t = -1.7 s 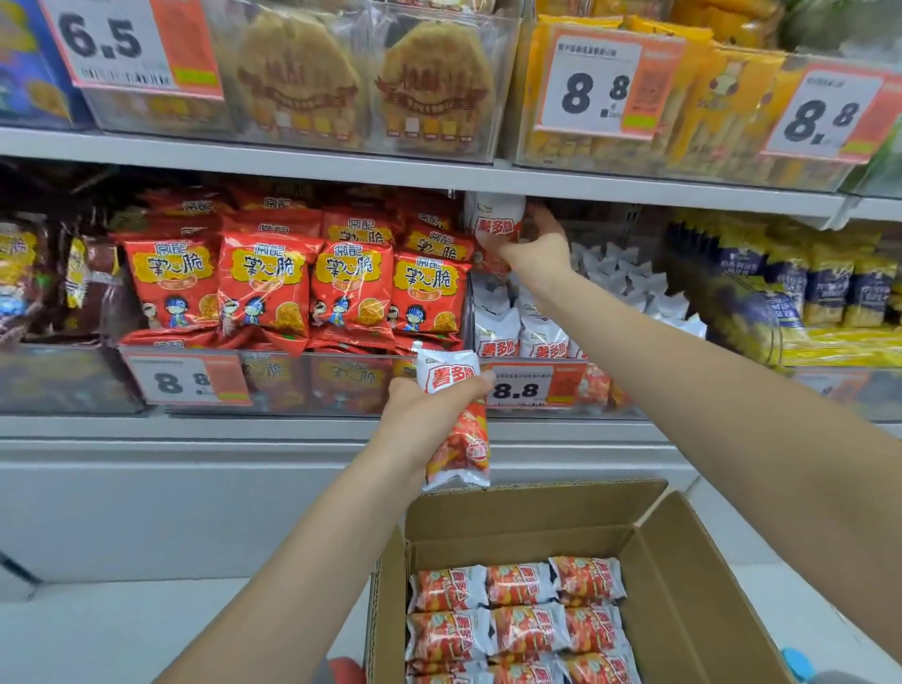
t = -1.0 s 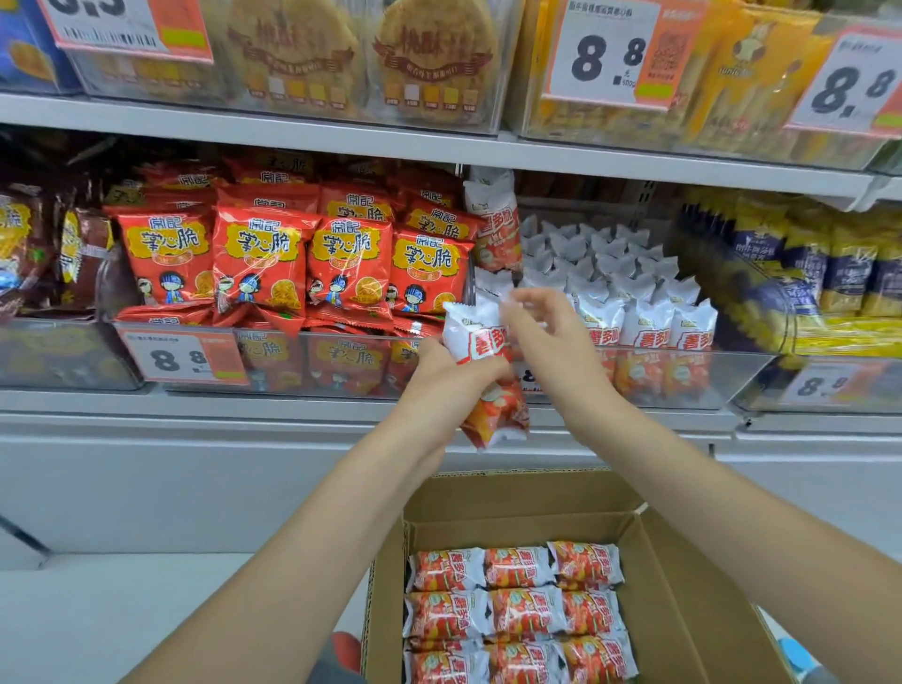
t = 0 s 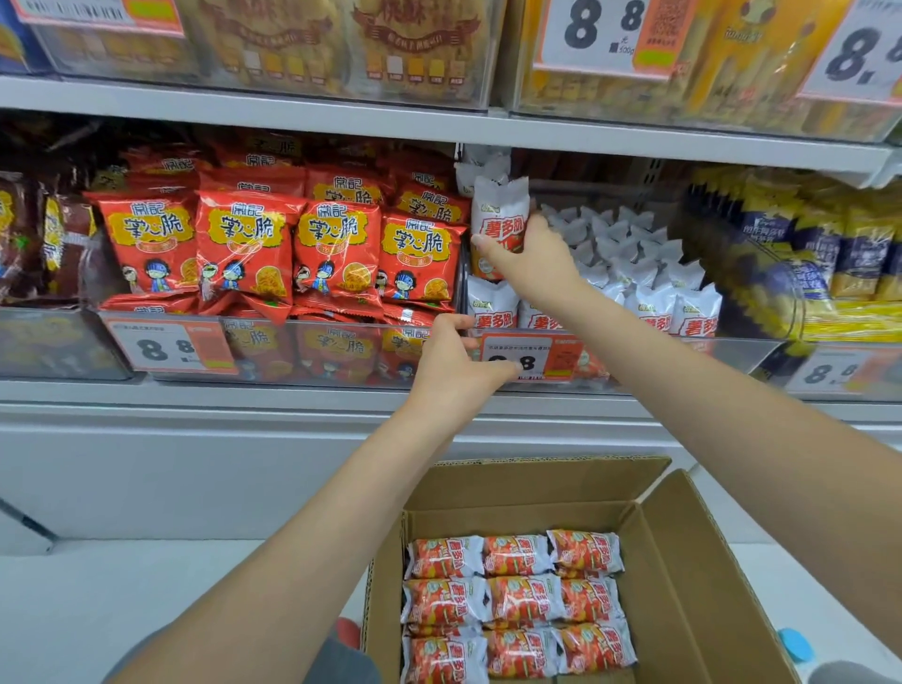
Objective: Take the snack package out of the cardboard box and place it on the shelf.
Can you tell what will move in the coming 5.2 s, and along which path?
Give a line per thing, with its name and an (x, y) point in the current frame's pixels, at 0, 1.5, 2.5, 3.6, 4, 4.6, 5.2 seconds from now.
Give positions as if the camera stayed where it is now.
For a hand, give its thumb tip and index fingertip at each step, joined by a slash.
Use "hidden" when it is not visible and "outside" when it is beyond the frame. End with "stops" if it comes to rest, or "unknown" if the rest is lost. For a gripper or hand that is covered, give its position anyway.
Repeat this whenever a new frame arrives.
orange and white snack packet: (526, 598) (520, 591) (508, 589) (628, 210) (556, 180) (528, 179) (544, 180)
orange and white snack packet: (445, 601) (461, 625) (461, 591) (584, 300) (584, 289) (573, 280) (619, 217)
left hand: (522, 355)/(479, 314) (462, 657)/(443, 597) (488, 627)/(442, 592) (604, 353)/(550, 300) (609, 328)/(550, 288) (608, 313)/(541, 283) (616, 311)/(555, 267)
right hand: (471, 233)/(508, 229) (514, 600)/(514, 614) (475, 583)/(524, 595) (606, 217)/(607, 218) (545, 183)/(572, 168) (515, 199)/(537, 187) (582, 234)/(592, 227)

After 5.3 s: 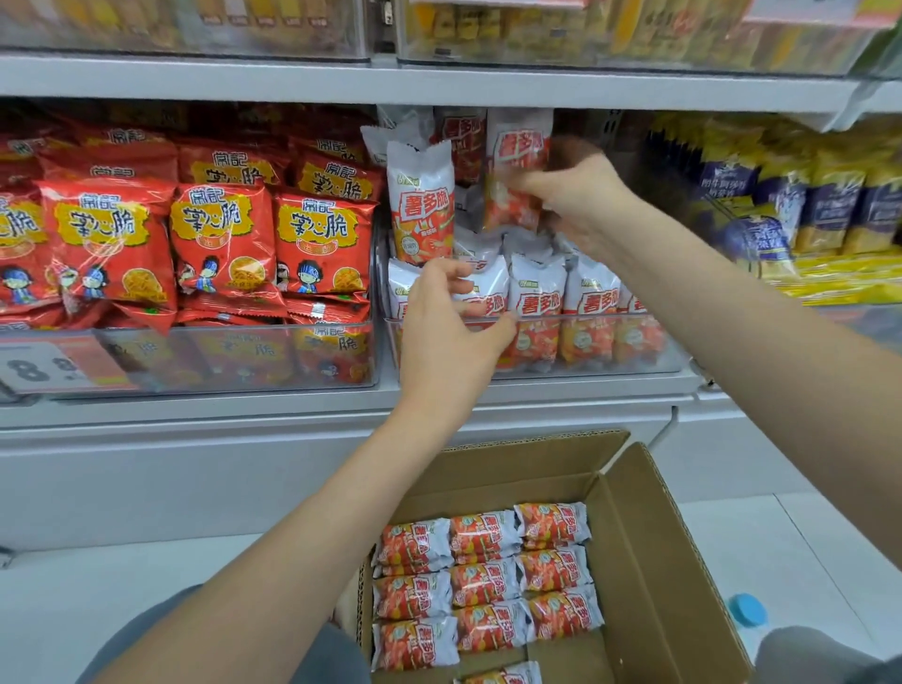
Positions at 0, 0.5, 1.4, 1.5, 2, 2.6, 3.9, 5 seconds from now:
orange and white snack packet: (516, 169) (460, 146) hidden hidden hidden hidden (457, 146) (457, 146)
orange and white snack packet: (565, 613) (565, 613) (565, 613) (565, 613) (560, 631) (552, 618) (577, 204) (476, 168)
orange and white snack packet: (416, 643) (416, 643) (416, 643) (416, 643) (423, 666) (504, 586) (507, 346) (507, 337)
left hand: (521, 305)/(477, 263) (515, 317)/(486, 280) (457, 586)/(461, 568) (434, 616)/(435, 603) (414, 678)/(415, 612) (540, 594)/(526, 589) (560, 385)/(529, 360) (559, 372)/(519, 346)
right hand: (488, 177)/(518, 160) (448, 151)/(483, 127) (557, 576)/(557, 538) (564, 628)/(558, 578) (567, 654)/(555, 598) (543, 666)/(526, 579) (572, 224)/(574, 210) (477, 192)/(516, 161)

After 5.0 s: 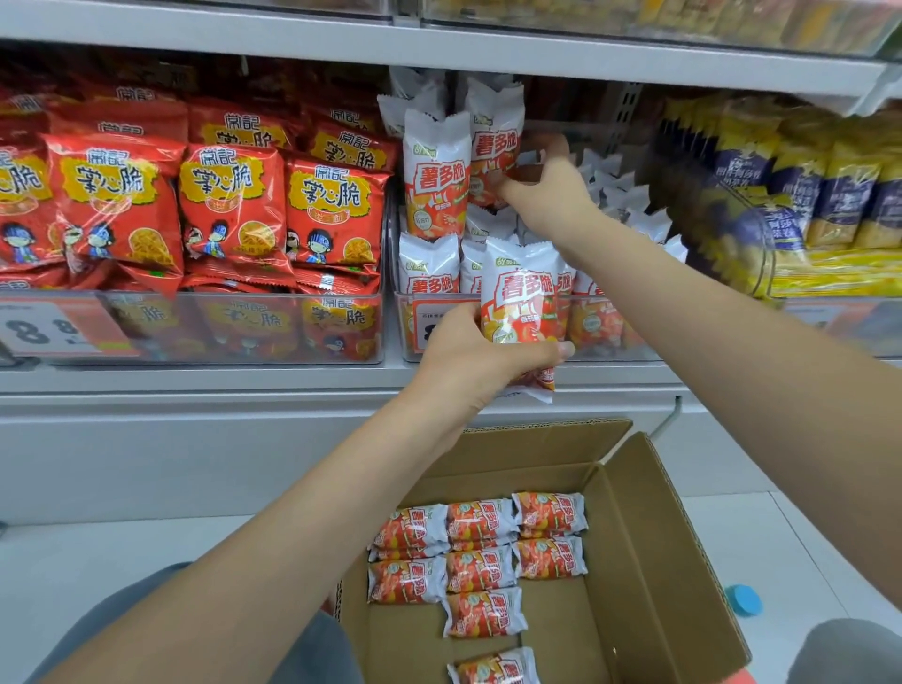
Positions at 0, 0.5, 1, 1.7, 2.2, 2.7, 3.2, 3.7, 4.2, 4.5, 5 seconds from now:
orange and white snack packet: (492, 144) (494, 100) stops
orange and white snack packet: (520, 313) (514, 267) (543, 149) (492, 173) (477, 181) stops
orange and white snack packet: (550, 557) (550, 557) (550, 557) (550, 557) (550, 557) (550, 557) (545, 559) (577, 563) (666, 414) (654, 296) (592, 138)
orange and white snack packet: (493, 668) (493, 668) (493, 668) (493, 668) (493, 668) (493, 668) (505, 674) (476, 536) (572, 379) (536, 341) (542, 271)
left hand: (572, 349)/(531, 324) (549, 321)/(486, 265) (541, 327)/(491, 271) (532, 322)/(498, 268) (452, 492)/(465, 485) (482, 677)/(472, 654) outside/(489, 644) (514, 592)/(466, 546) (602, 362)/(574, 360) (567, 324)/(539, 315) (566, 264)/(549, 264)
right hand: (492, 169)/(531, 140) (522, 257)/(529, 244) (523, 181)/(559, 130) (475, 200)/(508, 166) (571, 472)/(574, 448) (534, 567)/(552, 563) (529, 548)/(538, 563) (542, 551)/(546, 545) (628, 387)/(596, 351) (611, 288)/(613, 282) (578, 110)/(591, 119)

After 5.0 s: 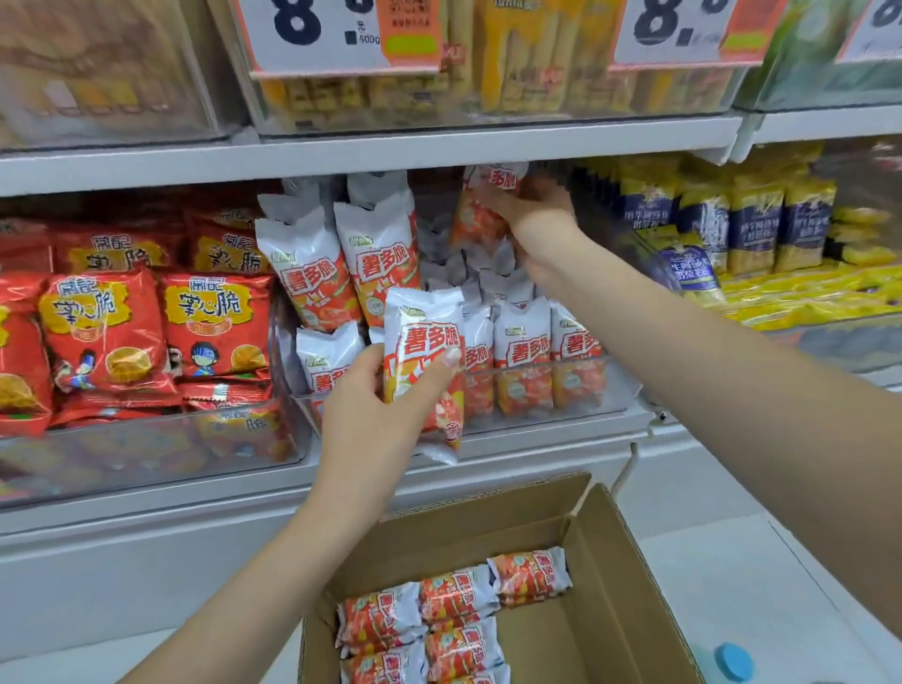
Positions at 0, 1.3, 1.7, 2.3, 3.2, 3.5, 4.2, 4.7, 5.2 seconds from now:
orange and white snack packet: (488, 205) (429, 197) (429, 197) (429, 197) hidden hidden hidden hidden hidden
orange and white snack packet: (424, 367) (416, 351) (437, 339) (455, 282) (436, 213) (434, 221) stops
orange and white snack packet: (479, 677) (479, 677) (479, 677) (479, 677) (479, 677) (479, 677) (479, 677) outside outside
orange and white snack packet: (383, 667) (383, 667) (383, 667) (383, 667) (383, 667) (383, 667) (383, 667) outside outside
left hand: (452, 354)/(441, 351) (446, 347)/(434, 332) (469, 341)/(450, 322) (464, 338)/(437, 334) (451, 382)/(450, 371) (413, 460)/(435, 426) outside/(396, 648) outside/(406, 645) outside/(407, 674)
right hand: (469, 180)/(491, 182) (483, 233)/(475, 267) (438, 337)/(436, 323) (449, 262)/(458, 274) (438, 200)/(490, 161) (537, 329)/(576, 264) outside/(514, 659) (468, 666)/outside (469, 671)/outside

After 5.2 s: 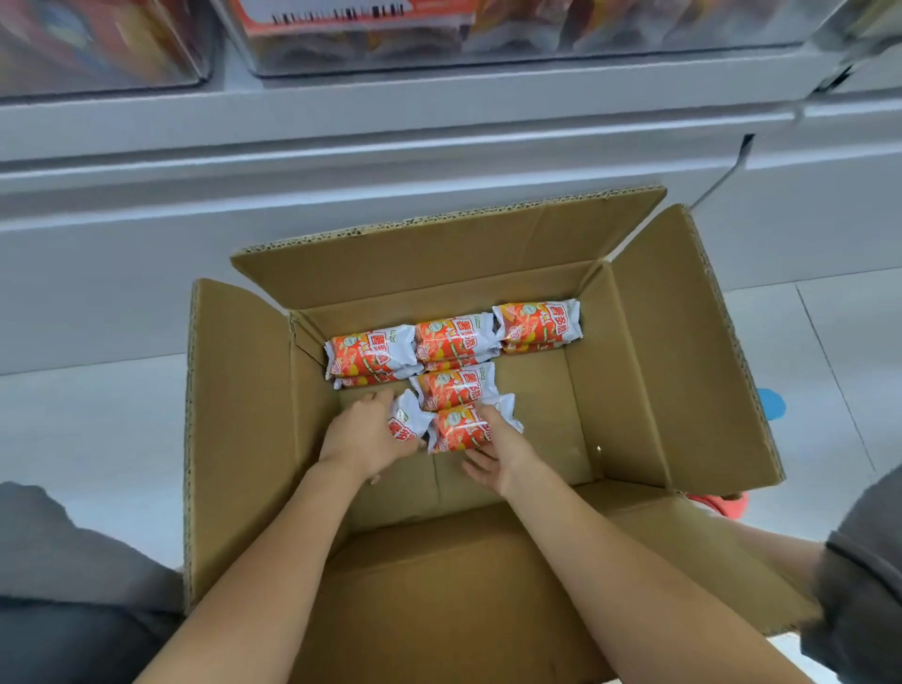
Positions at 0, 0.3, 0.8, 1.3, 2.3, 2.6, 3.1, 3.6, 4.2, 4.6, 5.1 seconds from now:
orange and white snack packet: (472, 424) (508, 430) (887, 182) hidden outside stops
orange and white snack packet: (537, 322) (537, 322) (537, 322) (537, 322) (537, 322) (537, 322) (537, 322) (537, 322) (537, 322) (536, 318) (542, 341)
orange and white snack packet: (371, 353) (371, 353) (371, 353) (371, 353) (371, 353) (371, 353) (371, 353) (371, 353) (371, 353) (372, 346) (381, 386)
left hand: (424, 439)/(403, 404) (460, 388)/(448, 378) (676, 240)/(652, 78) outside outside outside outside outside (391, 377)/(394, 356) (373, 359)/(383, 325) (416, 385)/(389, 362)
right hand: (467, 404)/(474, 422) (491, 382)/(491, 387) (804, 79)/(629, 72) unknown

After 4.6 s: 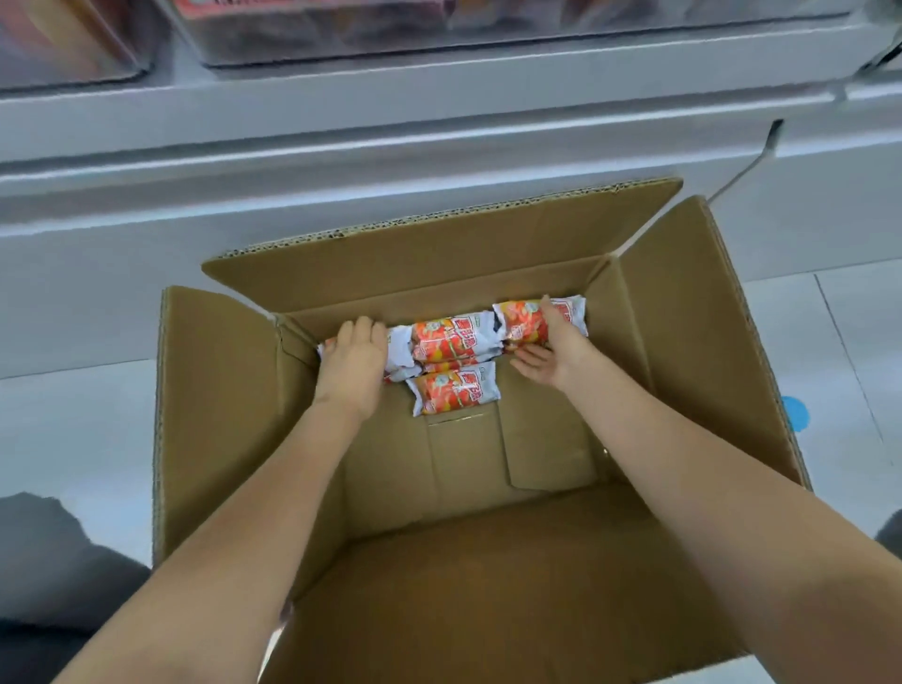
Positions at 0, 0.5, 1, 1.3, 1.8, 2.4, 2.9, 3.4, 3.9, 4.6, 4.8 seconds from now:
orange and white snack packet: (538, 319) (544, 347) (664, 219) hidden hidden outside outside hidden hidden hidden hidden
orange and white snack packet: (366, 351) (374, 396) (518, 269) outside outside outside outside hidden hidden outside outside
left hand: (368, 365)/(378, 328) (411, 394)/(384, 370) (564, 320)/(589, 257) outside outside outside outside unknown
right hand: (531, 300)/(523, 329) (527, 322)/(516, 337) (639, 136)/(570, 172) unknown

